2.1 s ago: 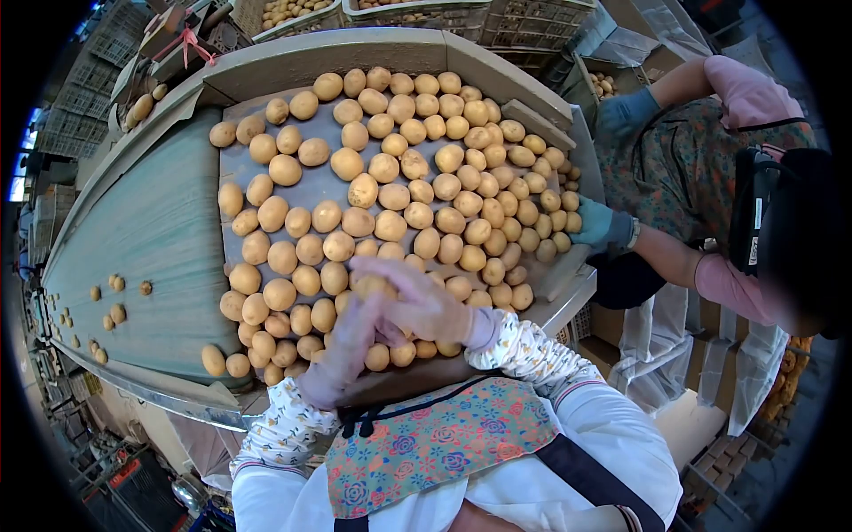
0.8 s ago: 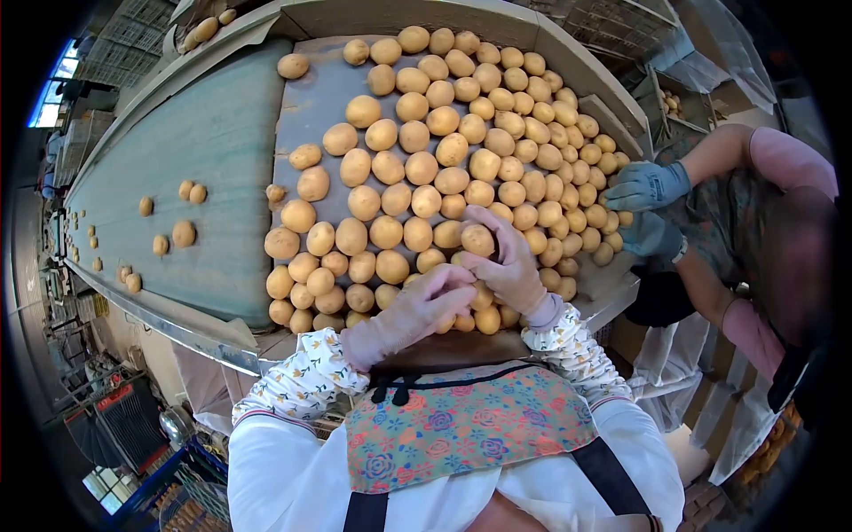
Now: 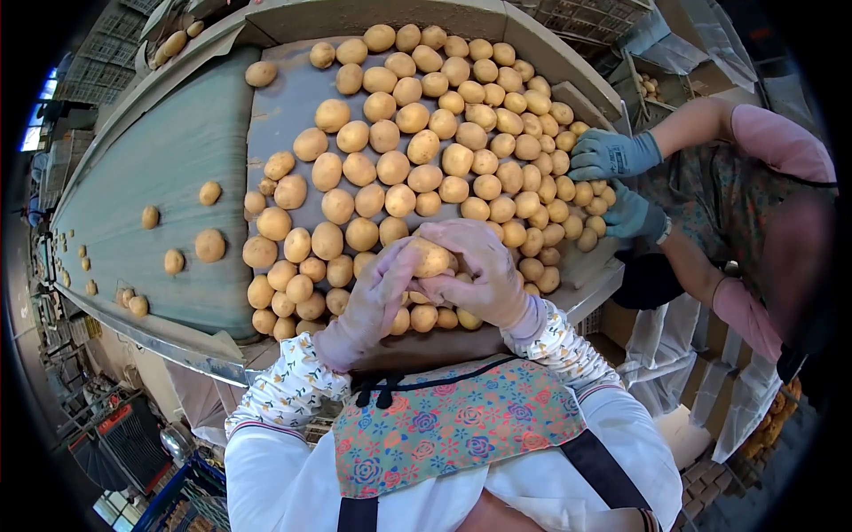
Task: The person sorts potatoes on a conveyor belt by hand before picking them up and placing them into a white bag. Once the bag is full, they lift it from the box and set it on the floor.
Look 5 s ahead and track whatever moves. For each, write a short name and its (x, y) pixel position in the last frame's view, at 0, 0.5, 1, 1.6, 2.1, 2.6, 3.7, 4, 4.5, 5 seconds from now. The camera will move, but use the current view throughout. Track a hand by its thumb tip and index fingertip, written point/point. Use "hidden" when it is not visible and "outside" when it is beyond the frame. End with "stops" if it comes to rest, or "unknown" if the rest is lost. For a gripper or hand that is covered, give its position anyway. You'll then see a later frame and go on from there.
large yellow potato: (427, 258) (436, 259) (434, 262) (423, 254) (421, 283) hidden hidden hidden hidden hidden
small round potato: (254, 202) (254, 202) (254, 202) (254, 202) (254, 202) (254, 202) (283, 219) (290, 223) (304, 234) (325, 245)
small rough brown potato: (268, 188) (268, 188) (268, 188) (268, 188) (268, 188) (268, 188) (278, 186) (280, 186) (300, 201) (325, 210)
oval yellow potato: (326, 170) (326, 170) (326, 170) (326, 170) (326, 170) (326, 170) (326, 170) (348, 149) (290, 127) (360, 160)
left hand: (410, 256)/(433, 246) (408, 253)/(433, 275) (403, 247)/(429, 291) (390, 253)/(427, 273) (435, 275)/(436, 263) (444, 301)/(439, 303) (306, 180)/(295, 169) (264, 199)/(289, 173) (277, 206)/(310, 179) (304, 212)/(335, 181)
right hand: (427, 285)/(430, 227) (440, 281)/(427, 242) (440, 277)/(425, 253) (418, 281)/(410, 234) (415, 288)/(397, 244) (380, 235)/(378, 175) (416, 246)/(407, 201) (375, 172)/(361, 145) (323, 134)/(300, 118) (401, 172)/(365, 134)

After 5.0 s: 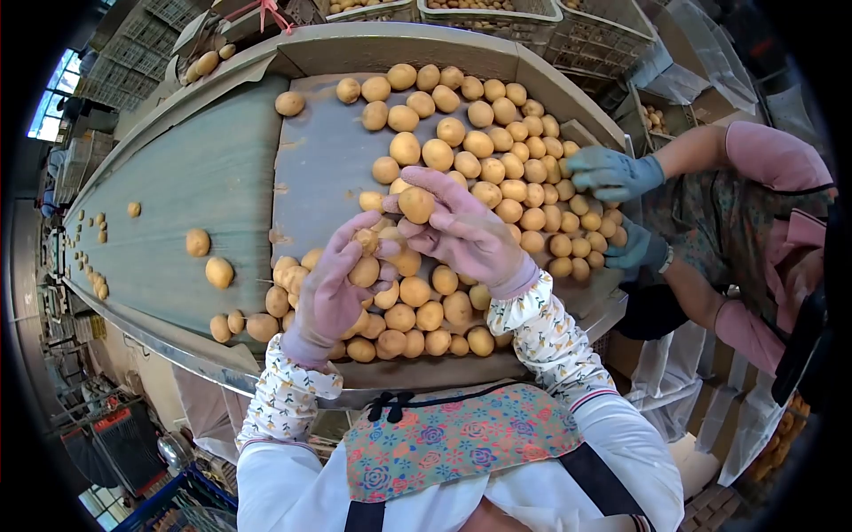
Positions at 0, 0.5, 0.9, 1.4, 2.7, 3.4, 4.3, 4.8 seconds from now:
small round potato: (363, 271) (367, 290) (357, 259) (365, 246) hidden hidden hidden hidden
small rough brown potato: (366, 241) (381, 260) hidden hidden hidden hidden hidden hidden
left hand: (348, 241)/(375, 215) (359, 247)/(391, 244) (324, 238)/(367, 222) (318, 237)/(368, 214) (205, 291)/(199, 290) (316, 373)/(252, 327) (363, 334)/(327, 279) (387, 340)/(361, 281)
right hand: (438, 212)/(406, 176) (381, 281)/(367, 242) unknown

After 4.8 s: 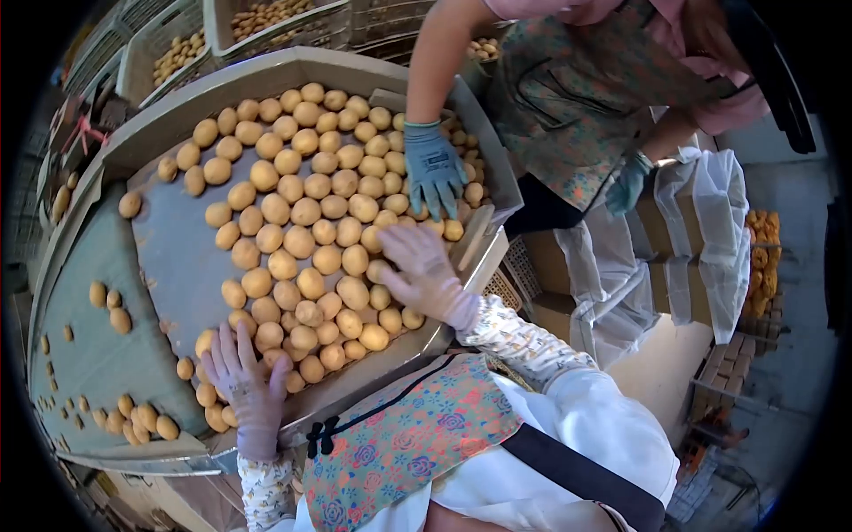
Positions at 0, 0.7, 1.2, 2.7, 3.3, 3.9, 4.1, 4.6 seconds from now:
box of potatoes lined with a white bag: (466, 153) (466, 153) (466, 153) (453, 214) (505, 307) (516, 364) (535, 361) (531, 365)
left hand: (284, 359)/(240, 321) (383, 309)/(380, 266) (644, 416)/(655, 399) (425, 261)/(427, 272) (492, 384)/(495, 404) (514, 392)/(510, 387) (492, 353)/(479, 342) (469, 358)/(460, 369)
right hand: (385, 270)/(385, 234) (451, 264)/(449, 254) (508, 325)/(511, 306) (493, 234)/(489, 241) (545, 352)/(546, 363) (562, 399)/(560, 397) (544, 413)/(547, 414) (511, 428)/(501, 432)

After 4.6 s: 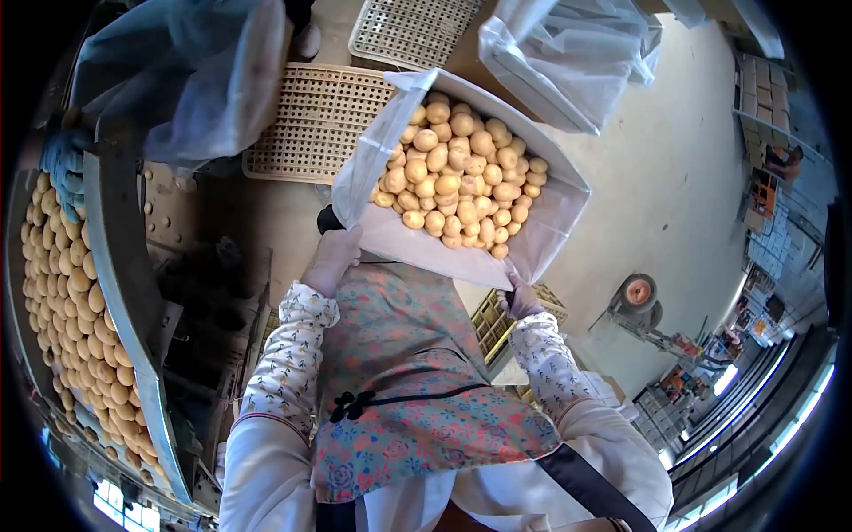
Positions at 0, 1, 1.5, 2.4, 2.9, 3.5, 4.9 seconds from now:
left hand: (357, 228)/(358, 248) (343, 259)/(332, 267) (410, 101)/(402, 87) (421, 98)/(410, 87) stops
right hand: (512, 270)/(501, 280) (522, 262)/(517, 276) (487, 217)/(493, 214) (441, 201)/(445, 173) (463, 146)/(473, 125) (423, 220)/(415, 196) (374, 180)/(375, 153)

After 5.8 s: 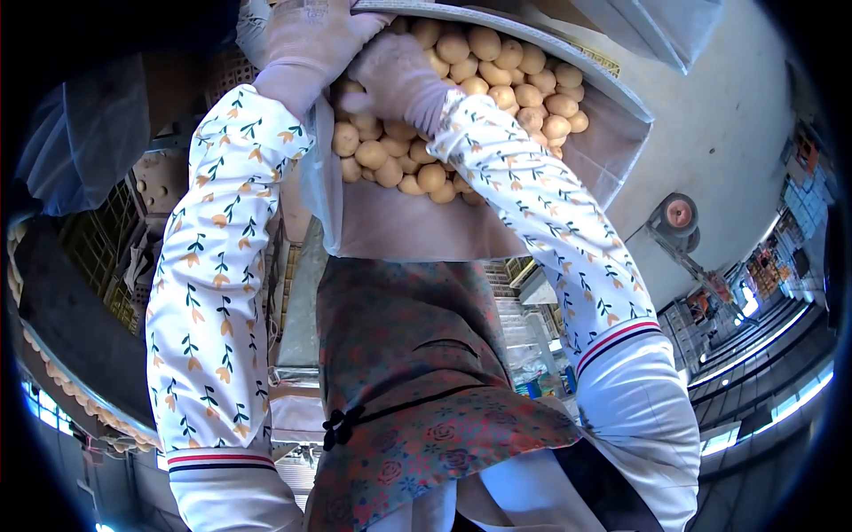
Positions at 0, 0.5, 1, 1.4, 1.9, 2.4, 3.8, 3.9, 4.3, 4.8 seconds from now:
box of potatoes lined with a white bag: (466, 126) (467, 122) (466, 119) (468, 117) (473, 116) (492, 128) (486, 124) stops
right hand: (350, 95)/(366, 77) (361, 124)/(352, 85) (430, 182)/(430, 165) (343, 161)/(336, 121) (495, 188)/(504, 162) (476, 218)/(465, 184) (464, 145)/(460, 120) (482, 153)/(489, 126) (435, 192)/(427, 176) (396, 172)/(395, 144)

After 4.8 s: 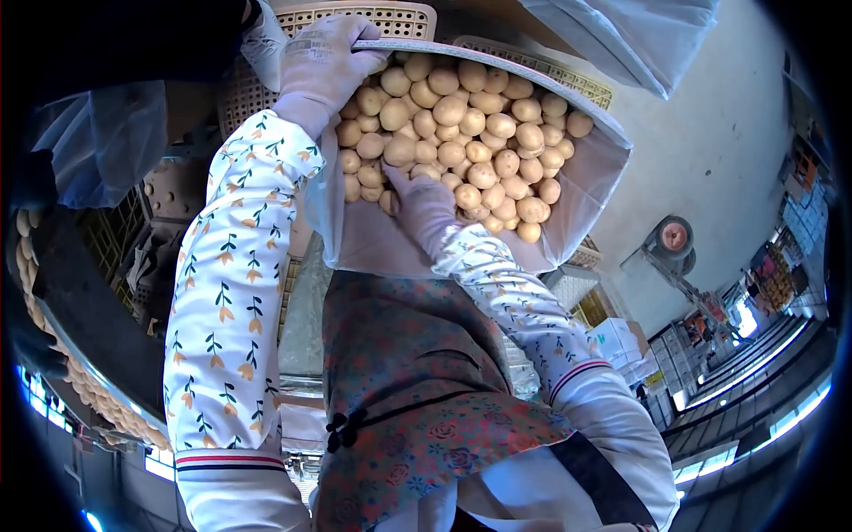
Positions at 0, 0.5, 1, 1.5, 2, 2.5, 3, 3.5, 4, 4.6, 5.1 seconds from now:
box of potatoes lined with a white bag: (466, 152) (468, 155) (485, 169) (350, 521) outside outside hidden (529, 206) (509, 178) (488, 180) (473, 180)
greenish-yellow potato: hidden (383, 189) (473, 167) (435, 340) hidden hidden hidden hidden hidden hidden hidden
left hand: (381, 51)/(367, 35) (379, 51)/(365, 33) (376, 49)/(361, 34) (349, 171)/(313, 114) (260, 340)/(256, 329) (239, 356)/(240, 337) (325, 226)/(294, 197) (326, 98)/(308, 102) stops
right hand: (392, 195)/(392, 169) (383, 193)/(394, 183) (511, 154)/(441, 126) (411, 358)/(417, 317) unknown

